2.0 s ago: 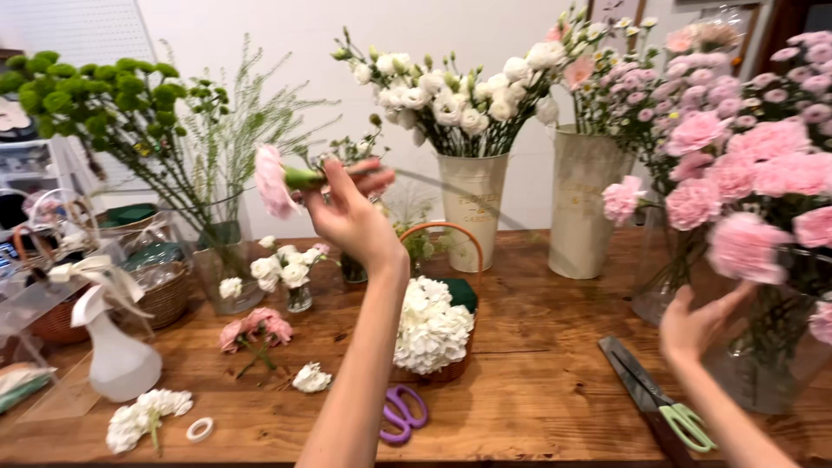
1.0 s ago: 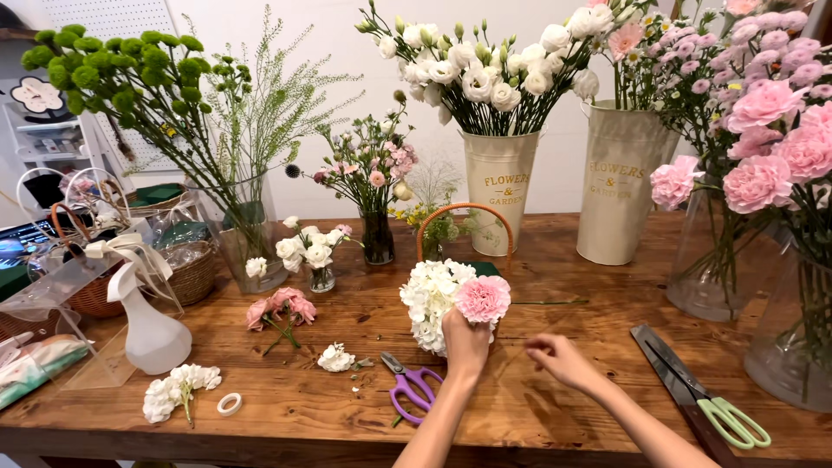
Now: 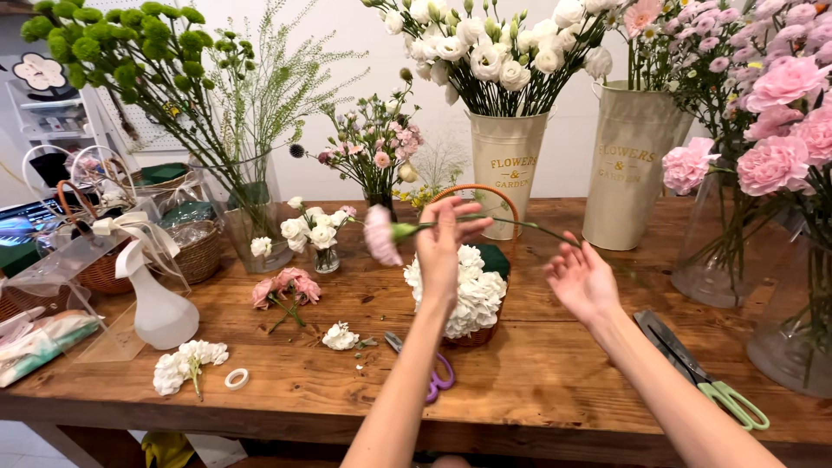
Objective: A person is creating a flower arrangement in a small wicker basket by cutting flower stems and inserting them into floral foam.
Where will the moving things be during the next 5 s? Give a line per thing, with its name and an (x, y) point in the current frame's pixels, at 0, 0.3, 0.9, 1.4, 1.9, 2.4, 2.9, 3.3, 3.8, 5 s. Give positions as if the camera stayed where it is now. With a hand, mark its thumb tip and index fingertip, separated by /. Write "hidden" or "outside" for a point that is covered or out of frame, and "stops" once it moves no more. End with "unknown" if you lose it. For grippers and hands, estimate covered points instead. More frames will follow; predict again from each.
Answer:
long-stemmed pink carnation: (383, 235) (268, 300) (272, 325) (359, 270) (401, 277) (368, 274) (390, 294) (399, 293) (433, 396) (384, 372)
large pink garden rose: (291, 278) (291, 278) (291, 278) (291, 278) (291, 278) (291, 278) (291, 278) (291, 278) (291, 278) (283, 251)
left hand: (444, 202)/(461, 197) (310, 228)/(326, 217) (316, 268)/(329, 259) (390, 268)/(394, 259) (390, 290)/(397, 287) (394, 294)/(395, 296) (386, 306)/(390, 307) (388, 312)/(390, 318) (400, 353)/(404, 353) (301, 318)/(300, 313)
right hand: (585, 242)/(567, 233) (507, 215)/(482, 210) (531, 275)/(513, 286) (522, 283)/(510, 287) (524, 282)/(507, 294) (523, 290)/(506, 299) (516, 290)/(500, 301) (504, 321)/(492, 322) (437, 374)/(428, 375) (376, 338)/(367, 338)

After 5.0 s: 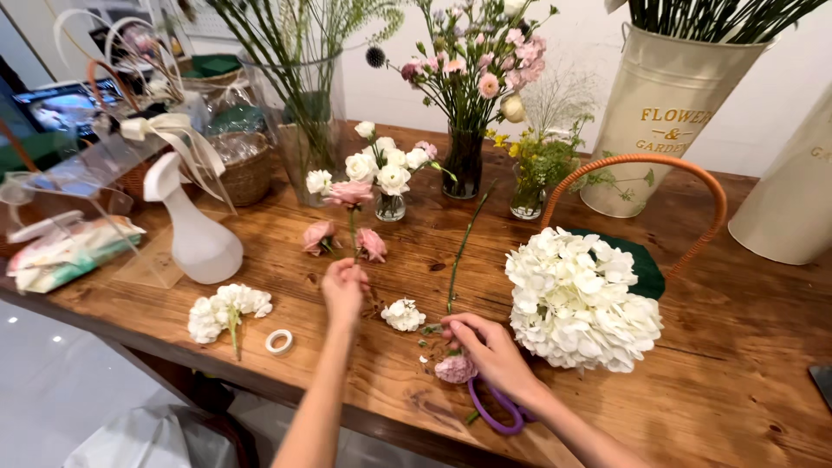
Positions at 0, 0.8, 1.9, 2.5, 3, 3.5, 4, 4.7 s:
long-stemmed pink carnation: (455, 368) outside stops
large pink garden rose: (350, 194) (655, 425) (703, 324) (690, 402) (451, 344) (369, 318) (449, 333) (471, 327)
purple-handled scissors: (495, 400) (495, 400) (495, 400) (495, 400) (496, 379) (551, 417) (540, 433) (547, 421)
left hand: (358, 269)/(358, 262) (569, 356)/(588, 336) (592, 351)/(624, 361) (607, 373)/(613, 370) (457, 338)/(466, 355) (403, 307)/(416, 313) (468, 321)/(475, 328) (480, 333)/(483, 317)
right hand: (454, 329)/(440, 322) (590, 381)/(602, 331) (650, 322)/(656, 296) (617, 360)/(618, 347) (495, 400)/(495, 355) (511, 399)/(519, 408) (527, 366)/(500, 415) (535, 355)/(509, 404)

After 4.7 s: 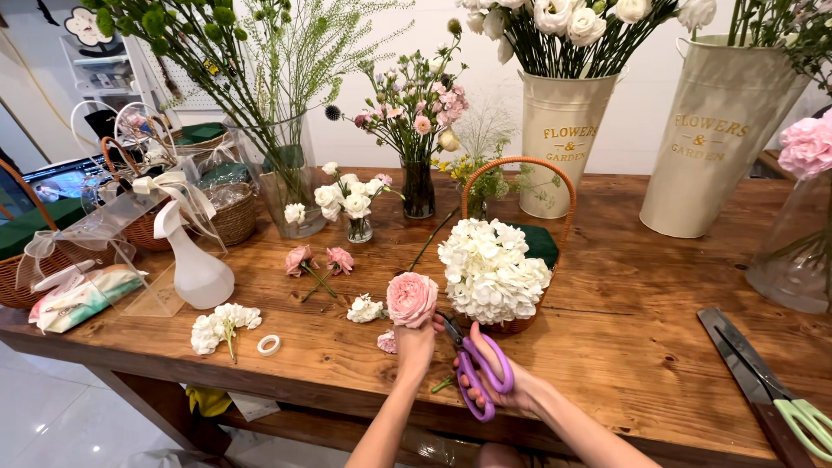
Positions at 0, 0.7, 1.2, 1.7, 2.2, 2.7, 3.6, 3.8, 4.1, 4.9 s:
large pink garden rose: (412, 299) (444, 315) (520, 333) (598, 273) (564, 279) (569, 268) (588, 270) (578, 267) (569, 263) (597, 274)
purple-handled scissors: (477, 364) (479, 359) (504, 367) stops
left hand: (433, 318)/(436, 305) (441, 329)/(447, 322) (495, 365)/(507, 354) (526, 305)/(538, 300) (521, 298)/(533, 288) (513, 267)/(520, 253) (539, 283)/(552, 248) (541, 292)/(539, 276) (536, 295)/(535, 282) (453, 256)/(458, 244)
right hand: (471, 322)/(458, 368) (468, 354)/(479, 352) (523, 357)/(516, 342) (592, 290)/(589, 288) (560, 297)/(569, 308) (570, 287)/(570, 293) (577, 286)/(577, 284) (570, 286)/(571, 283) (570, 283)/(570, 285) (547, 268)/(566, 267)

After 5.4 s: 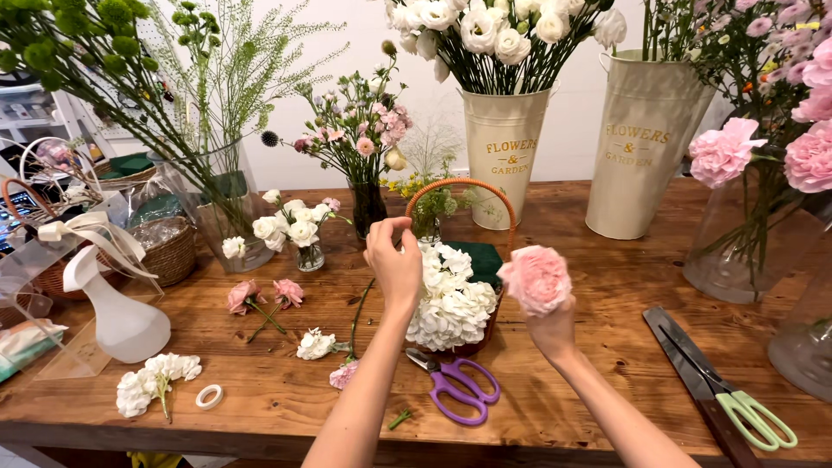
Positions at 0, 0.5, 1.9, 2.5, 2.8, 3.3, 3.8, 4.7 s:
large pink garden rose: (536, 278) (523, 252) (511, 272) (506, 272) (505, 271) (502, 262) (505, 260) (512, 257)
left hand: (408, 236)/(413, 225) (409, 245)/(413, 235) (410, 256)/(414, 247) (407, 256)/(410, 248) (407, 257)/(409, 247) (377, 256)/(378, 246) (359, 279)/(361, 264) (366, 287)/(370, 275)
right hand: (511, 286)/(518, 278) (490, 263)/(499, 271) (495, 274)/(498, 279) (477, 289)/(500, 277) (478, 282)/(489, 265) (496, 298)/(503, 297) (497, 306)/(497, 305) (508, 287)/(509, 282)

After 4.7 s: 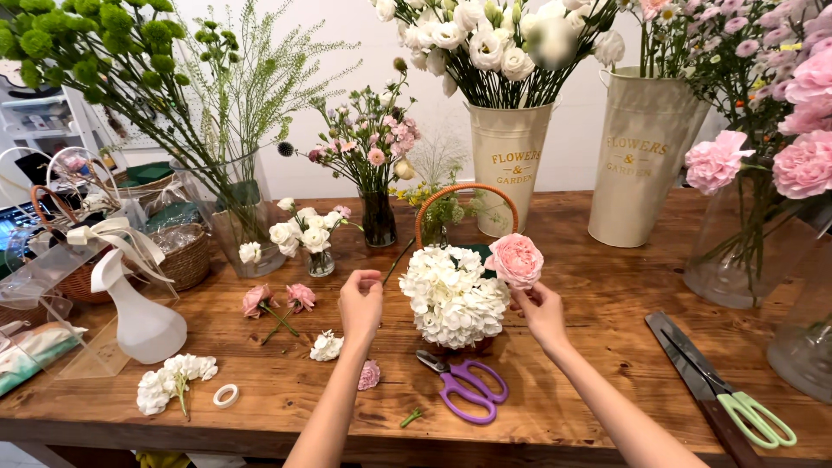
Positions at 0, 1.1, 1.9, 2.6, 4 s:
large pink garden rose: (515, 260) (516, 254) (560, 281) (527, 291) (506, 270)
left hand: (376, 288)/(380, 276) (393, 289)/(397, 278) (398, 293)/(404, 281) (397, 297)/(404, 286) (501, 343)/(502, 338)
right hand: (511, 289)/(512, 284) (511, 276)/(503, 266) (538, 285)/(543, 272) (530, 301)/(529, 300) (518, 282)/(524, 292)

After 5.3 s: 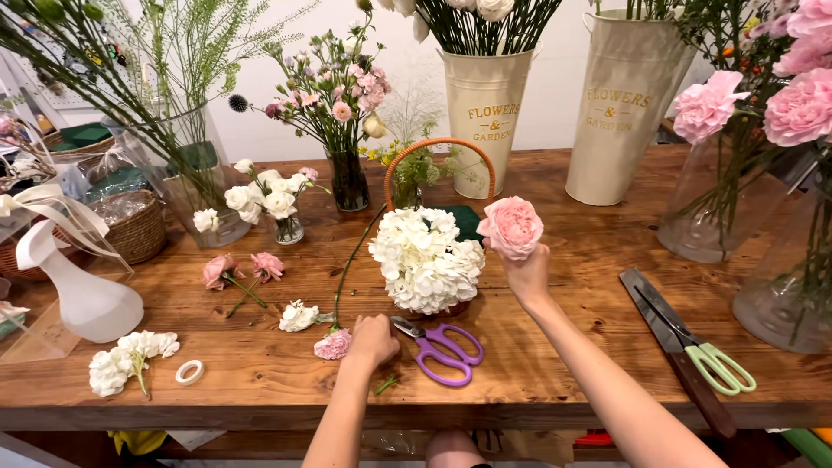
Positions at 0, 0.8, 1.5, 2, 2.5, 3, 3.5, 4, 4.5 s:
large pink garden rose: (511, 226) (490, 235) (491, 235) (527, 210) (490, 208) (478, 213) (479, 217) (480, 226) (472, 225)
right hand: (491, 243)/(497, 239) (497, 254)/(492, 249) (490, 252)/(489, 250) (499, 230)/(494, 227) (477, 226)/(474, 230) (475, 233)/(472, 235) (472, 239)/(476, 237) (473, 241)/(475, 231) (460, 241)/(467, 215)

